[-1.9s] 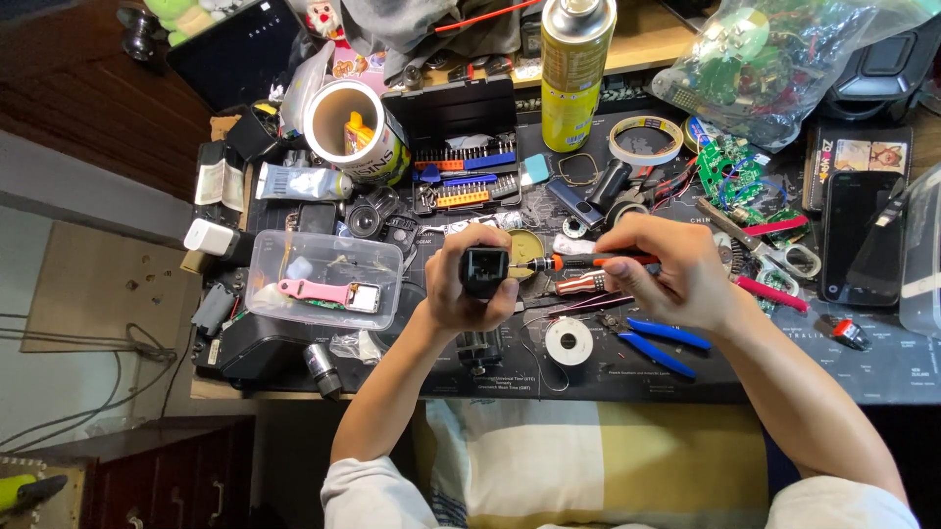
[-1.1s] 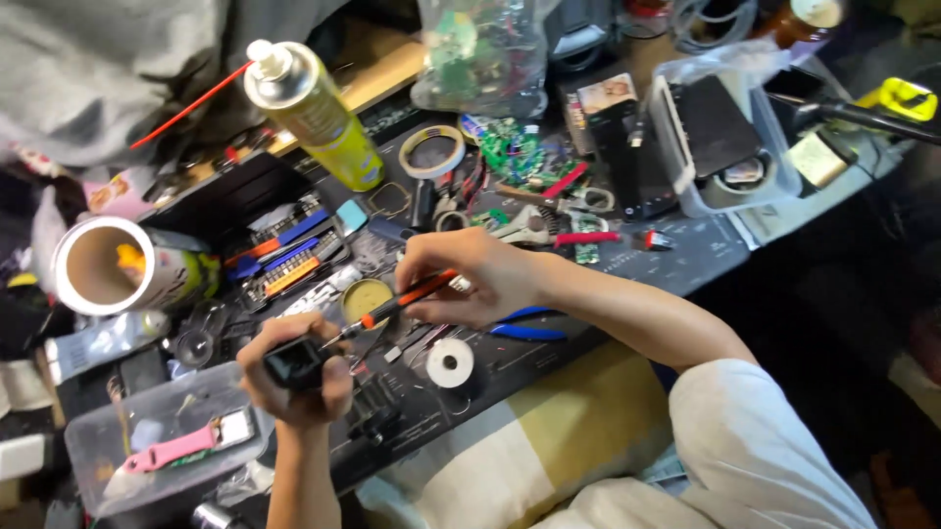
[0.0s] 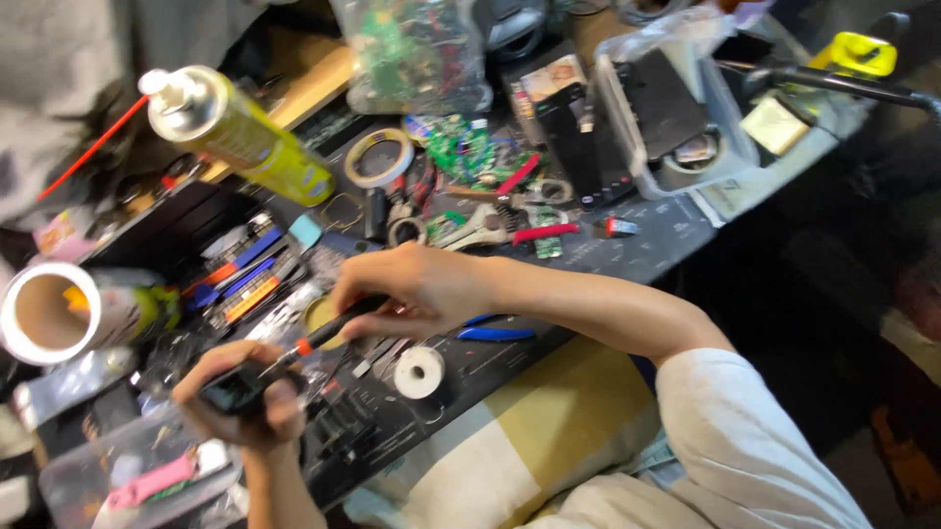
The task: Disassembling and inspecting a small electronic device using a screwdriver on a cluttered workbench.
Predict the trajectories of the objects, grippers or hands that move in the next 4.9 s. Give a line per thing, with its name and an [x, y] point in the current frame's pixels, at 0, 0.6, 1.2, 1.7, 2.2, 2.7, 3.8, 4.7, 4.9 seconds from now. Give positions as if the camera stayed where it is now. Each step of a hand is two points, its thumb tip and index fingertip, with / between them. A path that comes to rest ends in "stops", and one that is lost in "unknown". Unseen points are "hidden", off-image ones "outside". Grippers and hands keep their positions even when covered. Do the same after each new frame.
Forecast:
small black electronic device: [235, 391] [264, 381] [264, 376] [248, 376] [224, 387] hidden [296, 260] [205, 342] [215, 343]
orange and black screwdriver: [338, 325] [356, 319] [344, 326] [343, 308] [350, 285] [164, 451] hidden [230, 283] [240, 278]
left hand: [276, 386]/[230, 369] [306, 368]/[267, 349] [301, 368]/[268, 349] [279, 373]/[258, 345] [230, 388]/[233, 353] [342, 338]/[318, 308] [336, 264]/[281, 252] [265, 358]/[252, 342] [261, 347]/[266, 343]
right hand: [354, 333]/[342, 316] [365, 327]/[351, 310] [352, 329]/[344, 312] [353, 300]/[353, 296] [359, 295]/[358, 271] [178, 467]/[157, 429] [171, 469]/[155, 459] [214, 292]/[218, 224] [226, 286]/[224, 222]

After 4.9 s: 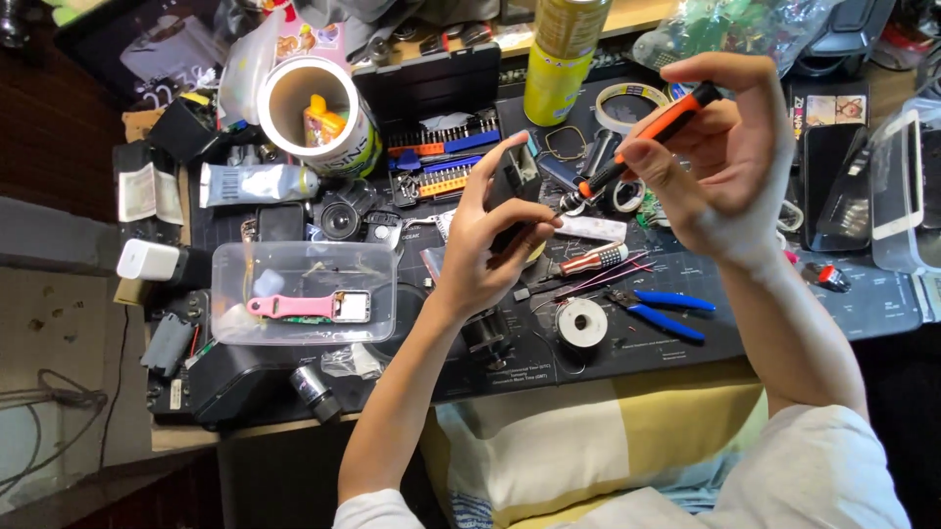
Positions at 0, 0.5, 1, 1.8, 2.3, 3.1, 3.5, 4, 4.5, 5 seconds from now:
small black electronic device: [507, 198] [508, 194] [518, 202] [525, 211] [524, 214] [522, 225] [523, 231] [521, 238] [529, 221] [532, 222]
orange and black screwdriver: [641, 143] [636, 164] [656, 166] [576, 177] [559, 175] hidden hidden hidden [596, 199] [588, 207]
left hand: [549, 222]/[556, 221] [552, 222]/[551, 217] [550, 219]/[519, 144] [552, 223]/[538, 153] [550, 219]/[538, 152] [551, 222]/[545, 168] [558, 221]/[552, 173] [546, 228]/[545, 169] [533, 239]/[548, 167] [538, 239]/[552, 188]
right hand: [624, 144]/[673, 81] [616, 184]/[667, 111] [639, 180]/[705, 114] [575, 177]/[569, 144] [568, 182]/[551, 160] [558, 198]/[540, 181] [569, 202]/[548, 189] [602, 219]/[558, 202] [620, 234]/[553, 227] [603, 218]/[554, 233]

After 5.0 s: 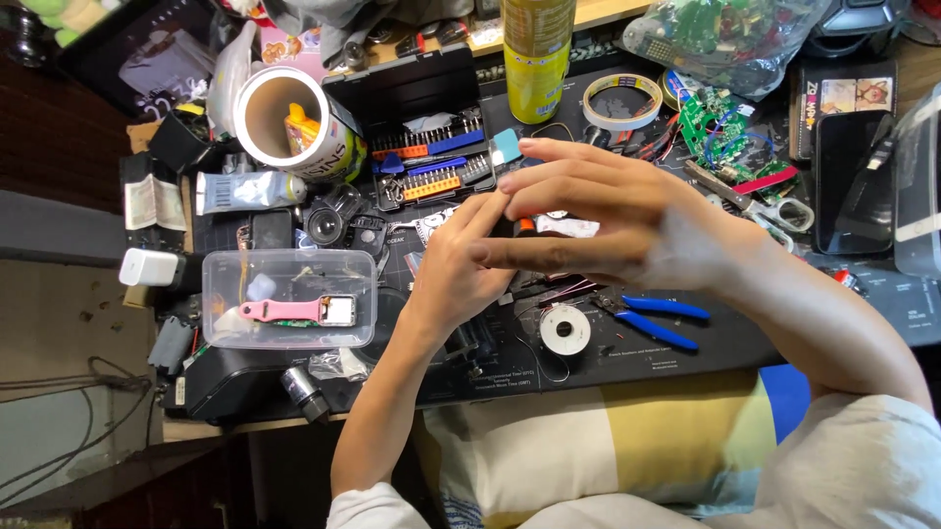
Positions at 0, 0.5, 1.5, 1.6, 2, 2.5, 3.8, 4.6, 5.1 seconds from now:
small black electronic device: [503, 229] [502, 228] [504, 225] [504, 223] [490, 249] [486, 251] [492, 246] stops
left hand: [511, 246]/[523, 194] [517, 241]/[519, 206] [514, 241]/[517, 177] [509, 245]/[516, 174] [525, 241]/[513, 177] [515, 240]/[514, 190] [526, 237]/[515, 188] [527, 239]/[515, 191] [533, 238]/[529, 191]
right hand: [546, 235]/[489, 253] [548, 267]/[490, 253] [549, 272]/[493, 256] [550, 273]/[487, 260] [533, 266]/[494, 237] [534, 258]/[487, 246] [534, 232]/[492, 224] [530, 241]/[493, 228] [521, 227]/[493, 227]

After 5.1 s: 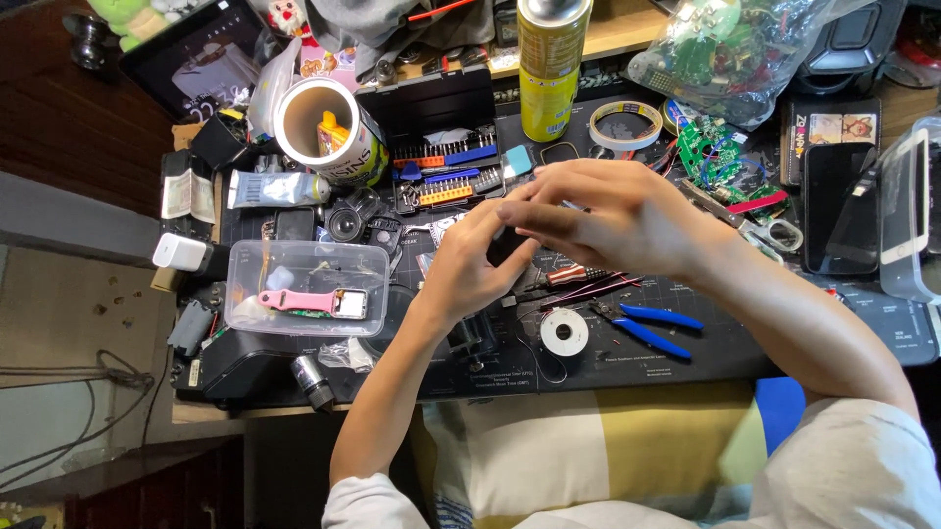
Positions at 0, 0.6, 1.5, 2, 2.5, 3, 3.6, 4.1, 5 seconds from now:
small black electronic device: [504, 245] [504, 227] [485, 244] [486, 241] hidden hidden hidden hidden hidden
orange and black screwdriver: hidden [611, 170] [578, 171] [574, 176] [329, 301] [328, 282] [298, 258] [292, 308] [252, 255]
pink-strap smartwatch: [312, 301] [312, 301] [312, 301] [312, 301] [312, 301] [312, 301] [285, 278] [291, 268] [328, 288]
small green circuit board strip: [307, 313] [307, 313] [307, 313] [307, 313] [307, 313] [307, 313] [307, 313] [282, 305] [307, 310]
left hand: [538, 238]/[536, 194] [488, 219]/[513, 180] [481, 246]/[509, 232] [485, 252]/[507, 222] [555, 244]/[553, 214] [552, 231]/[539, 201] [575, 246]/[558, 204] [548, 235]/[534, 211] [524, 249]/[515, 220]
right hand: [527, 220]/[503, 214] [563, 197]/[620, 103] [535, 214]/[594, 103] [535, 222]/[597, 114] [339, 304]/[301, 332] [344, 296]/[351, 283] [311, 268]/[311, 251] [307, 310]/[285, 300] [260, 277]/[270, 272]

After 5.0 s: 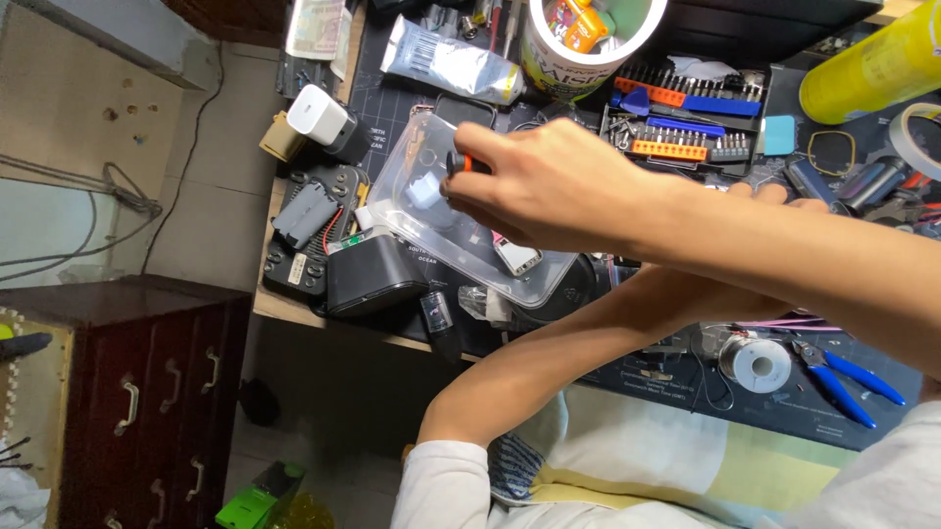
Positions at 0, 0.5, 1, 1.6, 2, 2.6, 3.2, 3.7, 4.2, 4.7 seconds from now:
small black electronic device: hidden hidden [710, 169] [665, 293] [633, 307] [690, 281] [737, 249] [802, 260] [762, 233] [752, 233]
orange and black screwdriver: [460, 163] [469, 195] [756, 247] outside outside outside [931, 349] outside outside outside
small green circuit board strip: [460, 235] [485, 248] [480, 259] stops
left hand: [782, 261]/[763, 213] [789, 255]/[763, 210] [712, 195]/[739, 145] [673, 341]/[629, 221] [614, 339]/[613, 240] [673, 289]/[673, 228] [741, 240]/[712, 203] [851, 352]/[857, 303] [825, 297]/[809, 281] [819, 289]/[799, 271]
right hand: [467, 198]/[472, 192] [481, 254]/[474, 223] [889, 157]/[859, 103] outside outside outside [885, 336]/[918, 309] outside outside [928, 314]/outside

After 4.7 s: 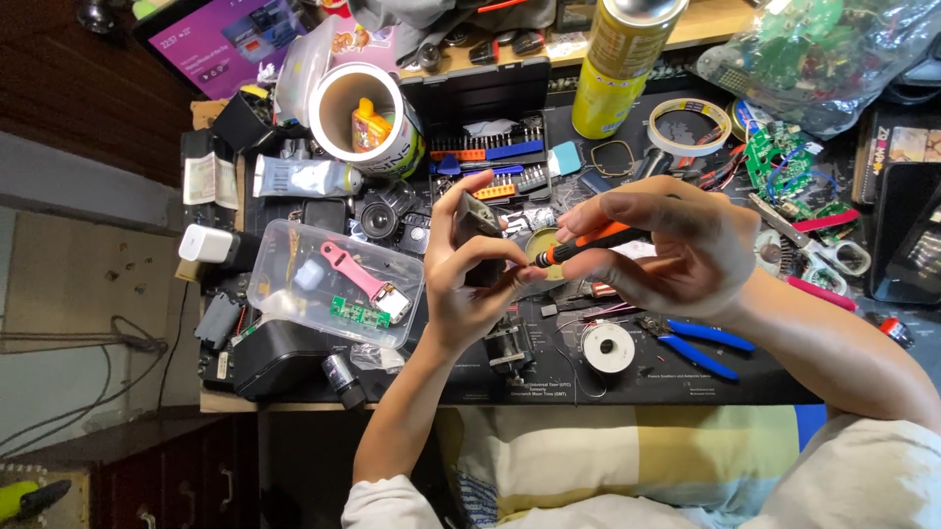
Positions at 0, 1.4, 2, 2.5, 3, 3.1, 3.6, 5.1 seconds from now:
small black electronic device: [478, 238] [493, 239] [489, 239] [455, 242] [440, 259] [439, 262] [438, 263] [438, 273]
orange and black screwdriver: [591, 241] [586, 249] [578, 251] [556, 225] [550, 234] [552, 238] [550, 249] [547, 267]
left hand: [540, 265]/[528, 256] [541, 249]/[493, 168] [511, 239]/[477, 169] [488, 229]/[423, 187] [477, 233]/[427, 267] [475, 232]/[427, 271] [472, 235]/[429, 278] [469, 258]/[438, 309]
right hand: [575, 264]/[597, 208] [571, 290]/[562, 265] [557, 284]/[573, 275] [551, 236]/[593, 236] [545, 244]/[557, 227] [555, 244]/[559, 231] [560, 254]/[555, 241] [568, 278]/[554, 249]

